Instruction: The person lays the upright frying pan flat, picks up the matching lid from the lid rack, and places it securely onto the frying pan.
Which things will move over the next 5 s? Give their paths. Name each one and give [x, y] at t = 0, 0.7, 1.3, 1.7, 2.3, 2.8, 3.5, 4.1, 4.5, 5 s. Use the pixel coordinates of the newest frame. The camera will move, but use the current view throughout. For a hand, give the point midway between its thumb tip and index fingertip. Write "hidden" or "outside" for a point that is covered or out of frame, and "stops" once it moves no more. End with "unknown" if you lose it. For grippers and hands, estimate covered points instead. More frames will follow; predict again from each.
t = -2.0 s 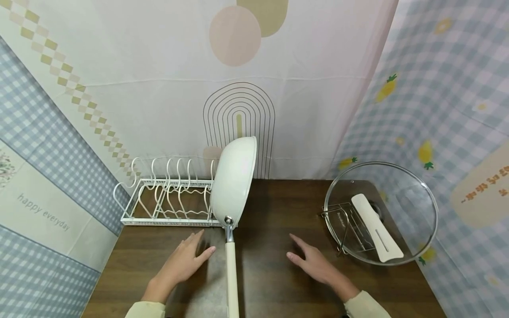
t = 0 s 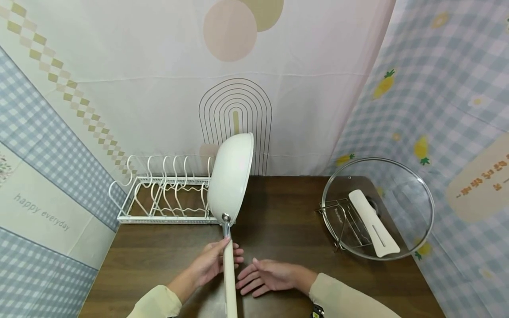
right hand: [246, 269] [231, 282] [227, 289] stops

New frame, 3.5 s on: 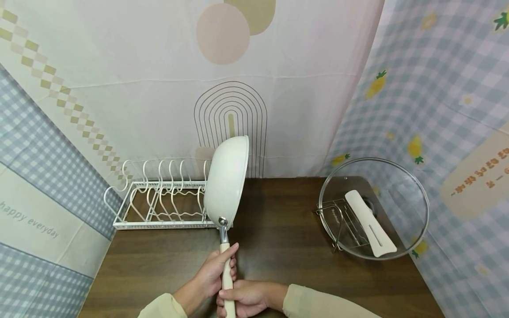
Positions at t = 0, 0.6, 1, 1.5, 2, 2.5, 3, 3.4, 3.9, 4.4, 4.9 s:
white frying pan with dark interior: [227, 183] [226, 183] [225, 183] [224, 183] [224, 182] [224, 183] [224, 181] [224, 172] [226, 163] [227, 154] [232, 145]
left hand: [238, 250] [238, 251] [240, 251] [239, 250] [240, 250] [241, 251] [242, 249] [241, 245] [242, 240] [243, 237] [247, 236]

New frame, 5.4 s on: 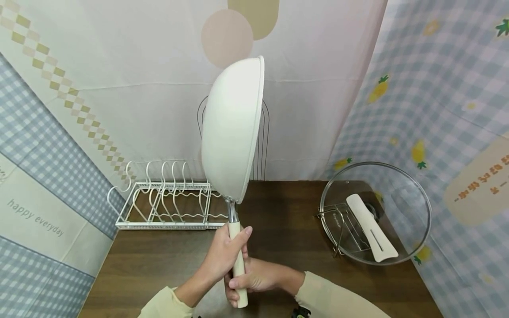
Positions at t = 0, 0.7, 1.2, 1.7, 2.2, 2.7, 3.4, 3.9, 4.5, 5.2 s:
white frying pan with dark interior: [233, 137] [235, 129] [240, 125] [252, 127] [251, 132] [246, 134] [259, 140] [268, 147] [269, 154] [269, 162]
left hand: [251, 235] [254, 233] [258, 236] [265, 238] [268, 233] [268, 229] [273, 232] [277, 231] stops
right hand: [233, 286] [241, 282] [246, 285] [249, 289] [255, 287] [256, 284] [257, 286] [258, 286] [263, 288] [268, 286]

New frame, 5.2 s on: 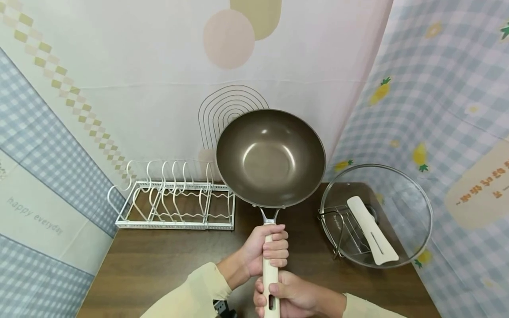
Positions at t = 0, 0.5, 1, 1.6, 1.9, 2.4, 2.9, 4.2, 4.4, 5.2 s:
white frying pan with dark interior: [270, 163] [271, 168] [271, 168] [273, 170] [274, 170] [275, 172] [276, 173] stops
right hand: [268, 288] [271, 288] [272, 289] [269, 290] [266, 290] [270, 288] [293, 274] [338, 178] [339, 168] [329, 152]

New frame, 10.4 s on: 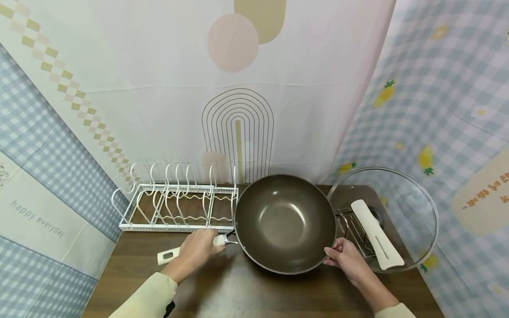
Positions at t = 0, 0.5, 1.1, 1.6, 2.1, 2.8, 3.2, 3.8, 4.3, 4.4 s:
white frying pan with dark interior: [284, 224] [281, 232] stops
left hand: [222, 246] [221, 251] [221, 254] [221, 254] [222, 255] [230, 241] [233, 235] [243, 221] [251, 219] [254, 219]
right hand: [330, 249] [326, 256] [325, 260] [325, 260] [324, 259] [329, 253] [333, 249] [330, 232] [335, 224] [337, 223]

